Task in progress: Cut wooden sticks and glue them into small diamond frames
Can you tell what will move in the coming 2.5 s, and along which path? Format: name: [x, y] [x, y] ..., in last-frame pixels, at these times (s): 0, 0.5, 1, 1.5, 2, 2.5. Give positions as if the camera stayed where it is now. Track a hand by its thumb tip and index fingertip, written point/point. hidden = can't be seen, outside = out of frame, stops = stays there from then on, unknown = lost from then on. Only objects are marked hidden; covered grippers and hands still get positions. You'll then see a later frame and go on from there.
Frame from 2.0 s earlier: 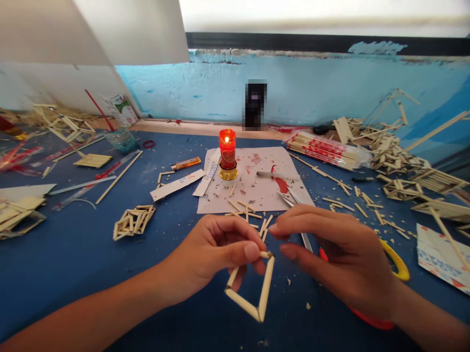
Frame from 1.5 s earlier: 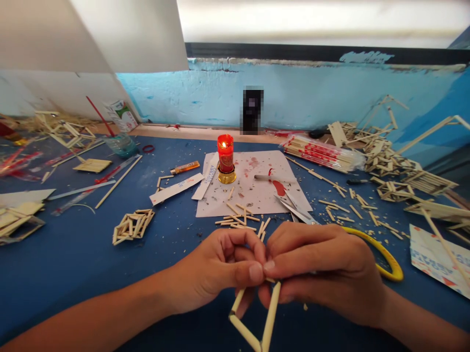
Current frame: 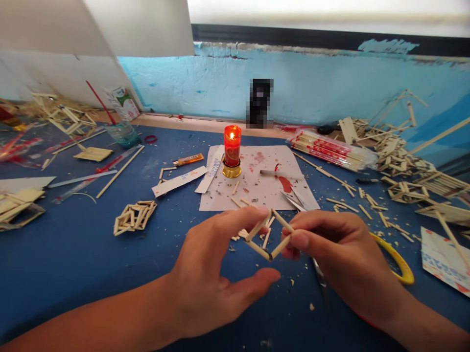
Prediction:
small diamond frame of wooden sticks: [270, 235] [268, 231] [269, 233] [265, 256] [268, 258] [262, 254]
left hand: [275, 274]/[262, 211] [275, 255]/[272, 245] [280, 271]/[270, 222] [274, 263]/[274, 257] [273, 268]/[276, 266] [295, 326]/[281, 226]
right hand: [285, 239]/[289, 241] [284, 228]/[286, 242] [280, 233]/[287, 245] [287, 257]/[279, 252] [295, 258]/[281, 260] [300, 270]/[282, 263]

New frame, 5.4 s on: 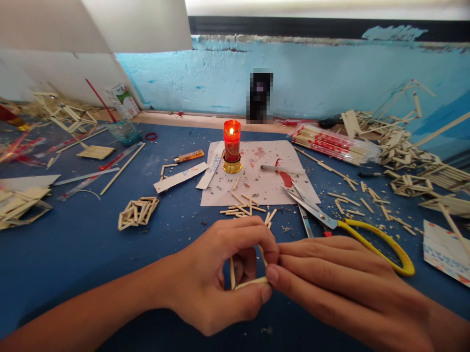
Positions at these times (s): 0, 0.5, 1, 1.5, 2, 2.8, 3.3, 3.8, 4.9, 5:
small diamond frame of wooden sticks: [248, 269] [248, 268] [242, 253] [241, 249] [239, 256] [227, 220] [227, 221] [228, 224] [241, 236] [241, 234]
left hand: [272, 299]/[272, 282] [275, 301]/[273, 279] [261, 275]/[262, 260] [251, 255]/[262, 242] [256, 265]/[264, 249] [234, 205]/[251, 220] [231, 198]/[251, 220] [224, 185]/[250, 217] [214, 191]/[255, 218] [216, 190]/[257, 216]

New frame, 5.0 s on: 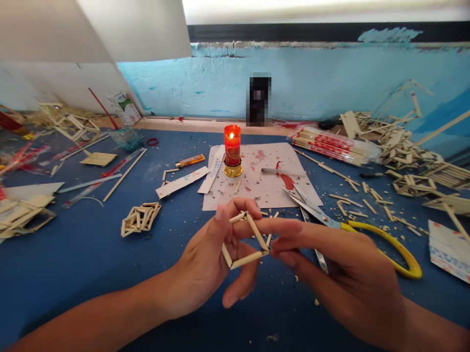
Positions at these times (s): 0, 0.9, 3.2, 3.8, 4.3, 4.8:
scissors with red and yellow handles: [339, 227] [339, 227] [425, 292] [353, 316] [348, 332] [343, 349]
left hand: [219, 196]/[260, 222] [236, 197]/[258, 225] unknown
right hand: [283, 254]/[272, 254] [280, 240]/[283, 253] [401, 314]/[393, 263] outside/[381, 298] unknown

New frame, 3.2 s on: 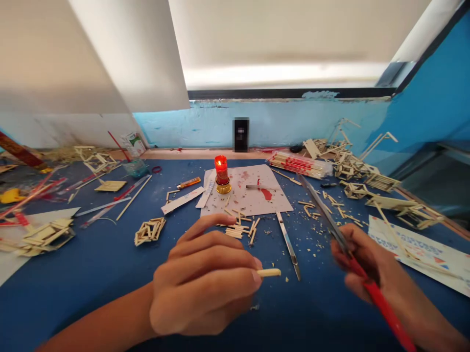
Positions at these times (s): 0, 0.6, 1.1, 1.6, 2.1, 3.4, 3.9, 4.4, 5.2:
small diamond frame of wooden sticks: [266, 273] [250, 267] [240, 274] [240, 303] [230, 328] [237, 326] [256, 319] [240, 321] [239, 312]
scissors with red and yellow handles: [351, 258] [305, 278] [302, 288] [297, 299] [295, 304] hidden [303, 304] [303, 306] [302, 310]
left hand: [254, 277]/[260, 284] [247, 255]/[247, 253] [241, 252]/[243, 250] [250, 287]/[243, 278] [247, 294]/[239, 300] [237, 297]/[237, 293] [255, 310]/[242, 287] [240, 295]/[234, 277] [238, 303]/[239, 270]
right hand: [333, 272]/[330, 241] [315, 317]/[310, 255] unknown

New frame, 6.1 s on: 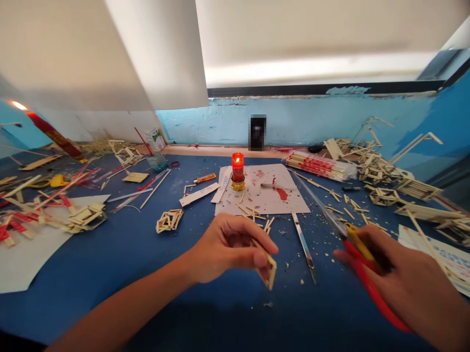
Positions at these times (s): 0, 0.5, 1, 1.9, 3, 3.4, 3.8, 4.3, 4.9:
small diamond frame of wooden sticks: [265, 263] [257, 235] [269, 234] [282, 222] [294, 219] [288, 228] [292, 222] [295, 217] [293, 216]
scissors with red and yellow handles: [352, 242] [330, 232] [327, 232] [300, 211] stops
left hand: [271, 261]/[270, 254] [269, 239]/[270, 240] [280, 233]/[281, 236] [277, 247]/[273, 209] [204, 165]/[203, 151] [179, 232]/[184, 207] [179, 226]/[184, 208] [180, 226]/[179, 218] [185, 225]/[179, 211]
right hand: [337, 252]/[349, 250] [331, 238]/[346, 245] [329, 242]/[344, 247] [290, 222]/[290, 212] [296, 232]/[299, 208] [294, 236]/[290, 218] [296, 230]/[291, 213] [301, 226]/[296, 210] [299, 222]/[295, 209]

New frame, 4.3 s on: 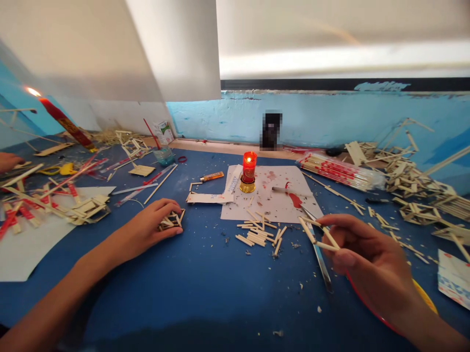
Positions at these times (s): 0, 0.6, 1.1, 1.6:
small diamond frame of wooden sticks: [319, 234] [316, 232] [309, 230] [306, 245]
bunch of stacked stick frames: [171, 221] [172, 217] [211, 149] [220, 157]
left hand: [183, 227]/[183, 218] [189, 226]/[183, 209] [219, 143]/[218, 146] [221, 132]/[218, 126]
right hand: [328, 247]/[318, 224] [325, 242]/[318, 224] [320, 242]/[311, 223] [315, 256]/[309, 231]

